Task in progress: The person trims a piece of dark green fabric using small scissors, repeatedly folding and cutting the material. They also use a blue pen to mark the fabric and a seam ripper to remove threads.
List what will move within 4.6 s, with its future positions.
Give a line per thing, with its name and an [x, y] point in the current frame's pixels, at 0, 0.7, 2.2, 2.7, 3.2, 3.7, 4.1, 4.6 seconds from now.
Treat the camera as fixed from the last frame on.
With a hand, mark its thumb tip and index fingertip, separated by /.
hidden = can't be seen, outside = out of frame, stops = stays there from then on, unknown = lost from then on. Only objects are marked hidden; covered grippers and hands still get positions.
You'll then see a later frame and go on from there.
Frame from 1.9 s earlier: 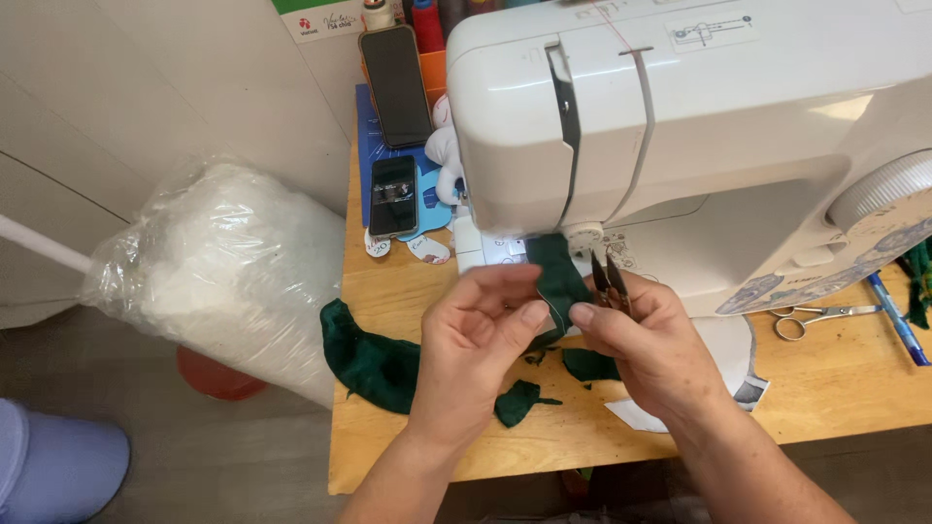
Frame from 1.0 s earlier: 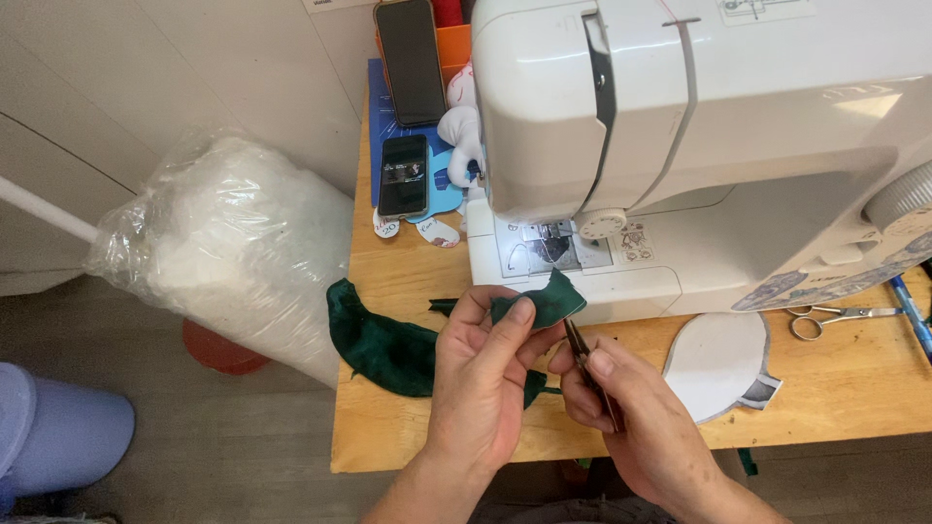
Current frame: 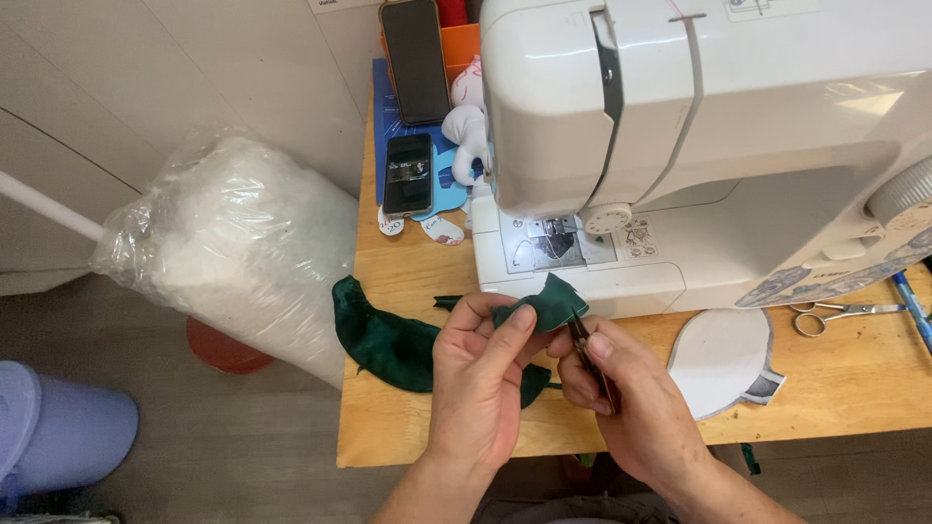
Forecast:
left hand: [527, 316]/[510, 306] [535, 314]/[513, 303] [538, 319]/[527, 296] [540, 317]/[526, 295] [545, 321]/[529, 321] [554, 325]/[545, 277] [560, 332]/[553, 281] [561, 335]/[556, 284]
right hand: [595, 338]/[553, 355] [596, 329]/[567, 354] [599, 327]/[565, 357] [589, 328]/[576, 364] [600, 335]/[576, 370] [594, 348]/[578, 388] [588, 341]/[565, 377] [587, 335]/[580, 373]

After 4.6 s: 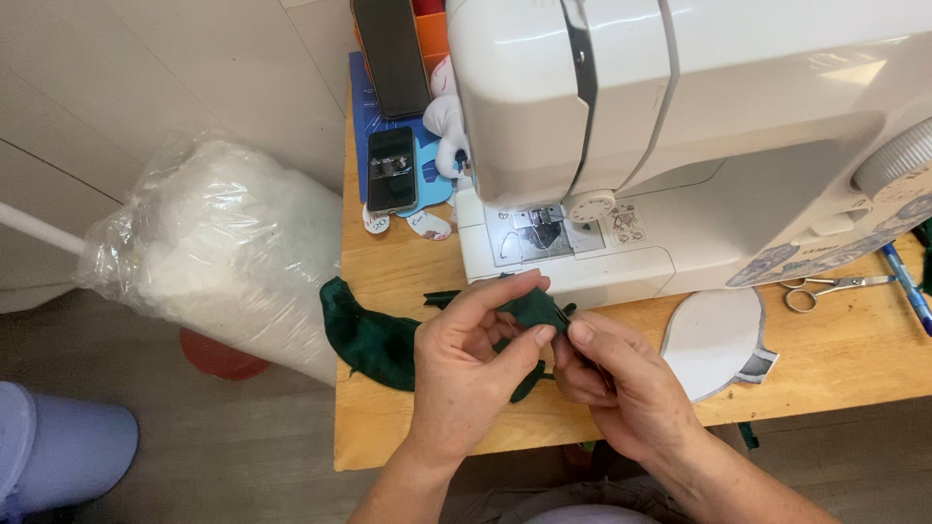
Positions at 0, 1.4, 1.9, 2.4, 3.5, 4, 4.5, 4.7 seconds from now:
small dark green stitched fabric piece: [536, 310] [544, 324] [533, 324] [524, 321] [562, 365] [573, 376] [572, 368] [588, 365]
metal thread snips with dark blades: [587, 357] [598, 361] [616, 302] [594, 321] [596, 354] [624, 364] [640, 332] [647, 318]
left hand: [549, 329]/[540, 278] [563, 357]/[552, 282] [559, 346]/[511, 245] [509, 305]/[482, 244] [556, 371]/[578, 327] [572, 385]/[598, 335] [572, 376]/[599, 317] [584, 368]/[616, 307]
right hand: [575, 327]/[571, 366] [581, 330]/[592, 368] [616, 320]/[578, 318] [561, 339]/[548, 329] [622, 356]/[607, 379] [607, 374]/[604, 381] [653, 332]/[638, 344] [622, 332]/[615, 326]

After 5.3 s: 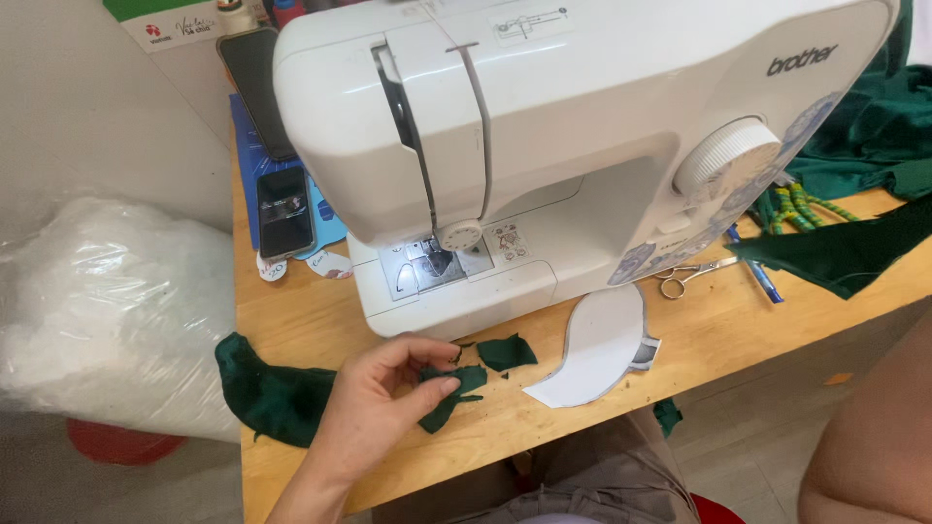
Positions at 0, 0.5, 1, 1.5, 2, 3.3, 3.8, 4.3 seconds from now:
small dark green stitched fabric piece: [457, 380] [501, 316] [536, 306] [524, 289] [522, 304] [517, 299] [517, 302] [517, 310]
metal thread snips with dark blades: [605, 322] [647, 316] [645, 317] stops
large dark green fabric remnant: [771, 264] [795, 273] stops
left hand: [457, 385]/[459, 352] [485, 317]/[489, 296] [519, 307]/[519, 281] [500, 299]/[489, 281] [523, 323]/[502, 300] [508, 309]/[498, 313] [506, 314]/[489, 291] [507, 324]/[497, 313]

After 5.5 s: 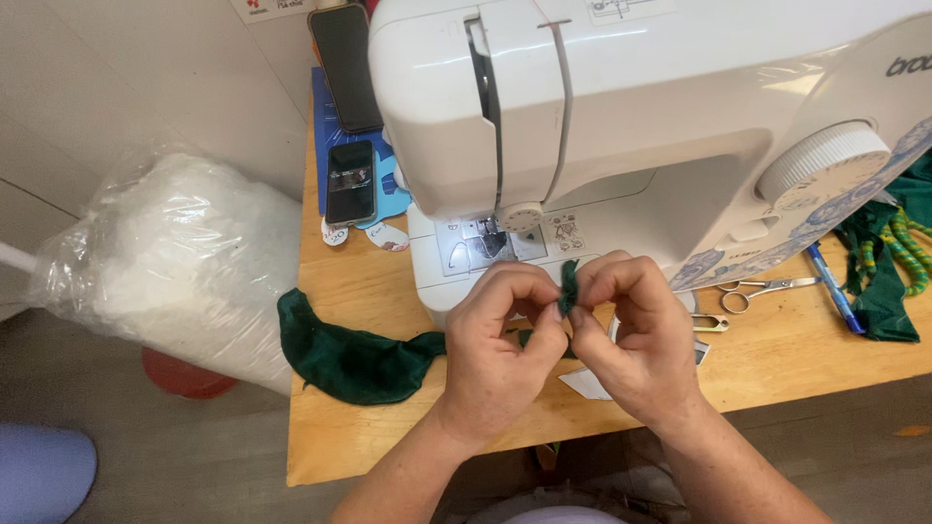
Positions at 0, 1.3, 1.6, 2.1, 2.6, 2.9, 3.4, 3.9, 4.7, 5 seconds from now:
small dark green stitched fabric piece: [568, 288] [548, 277] [548, 287] [543, 295] [543, 286] [544, 284] [556, 287] [559, 291] [577, 299] [579, 303]
blue pen: [834, 288] hidden [588, 335] [567, 323] [553, 322] [552, 320] [556, 319] hidden hidden hidden
left hand: [551, 309]/[551, 303] [532, 296]/[526, 287] [533, 314]/[528, 305] [542, 309]/[527, 310] [526, 309]/[525, 316] [526, 315]/[523, 312] [532, 310]/[534, 304] [532, 303]/[534, 308] [568, 324]/[563, 316] [573, 320]/[576, 315]

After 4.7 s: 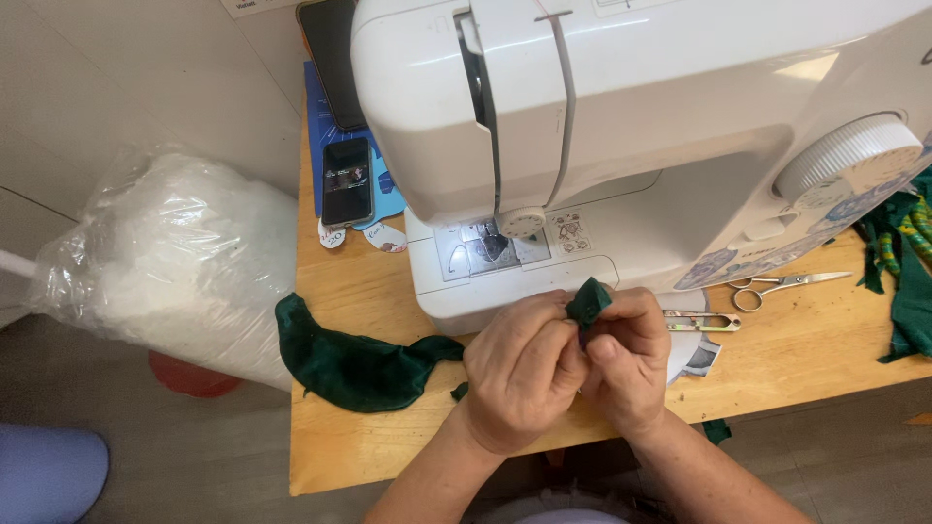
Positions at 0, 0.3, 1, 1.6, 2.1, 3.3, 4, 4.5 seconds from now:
small dark green stitched fabric piece: [587, 304] [589, 308] [516, 279] [522, 288] [541, 296] [546, 292] [552, 284] [542, 277]
metal thread snips with dark blades: [699, 322] [699, 322] [699, 322] [699, 322] [699, 322] [699, 322] [699, 322] [667, 333]
blue pen: hidden hidden [573, 322] [607, 347] [597, 355] [611, 339] [792, 338] [792, 318]
left hand: [578, 335]/[572, 324] [583, 330]/[585, 323] [513, 280]/[519, 291] [513, 280]/[502, 307] [525, 282]/[518, 306] [554, 332]/[535, 312] [574, 330]/[573, 299] [572, 335]/[569, 295]
right hand: [601, 335]/[597, 311] [603, 320]/[590, 308] [580, 336]/[570, 299] [580, 316]/[581, 308] [583, 327]/[585, 319] [581, 301]/[584, 315] [727, 322]/[715, 308] [707, 331]/[705, 320]

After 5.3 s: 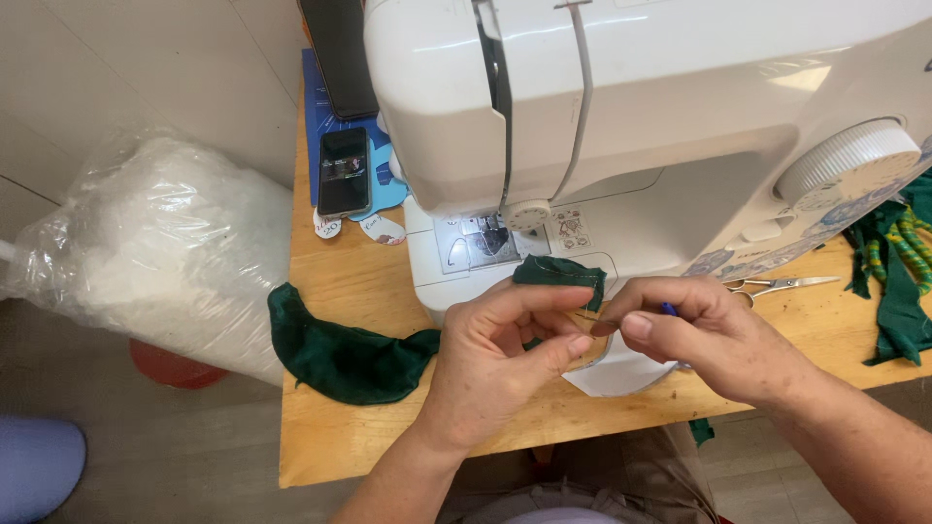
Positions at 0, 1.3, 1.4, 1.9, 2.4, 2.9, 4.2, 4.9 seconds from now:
small dark green stitched fabric piece: [562, 278] [570, 275] [567, 274] [592, 282] [575, 264] [555, 263] [561, 279] [550, 284]
metal thread snips with dark blades: [597, 320] [643, 353] [629, 360] [642, 373] hidden hidden hidden hidden
blue pen: [673, 323] [644, 330] [641, 331] [657, 315] [625, 300] [643, 300] [613, 307] [609, 316]
left hand: [590, 342]/[588, 295] [568, 298]/[563, 286] [570, 297]/[566, 290] [561, 299]/[573, 290] [544, 294]/[555, 297] [552, 292]/[558, 298] [553, 307]/[541, 310] [542, 310]/[536, 299]
right hand: [627, 323]/[608, 343] [599, 305]/[592, 296] [599, 310]/[586, 300] [596, 306]/[593, 303] [586, 286]/[596, 294] [580, 288]/[577, 285] [580, 302]/[588, 304] [579, 318]/[568, 308]

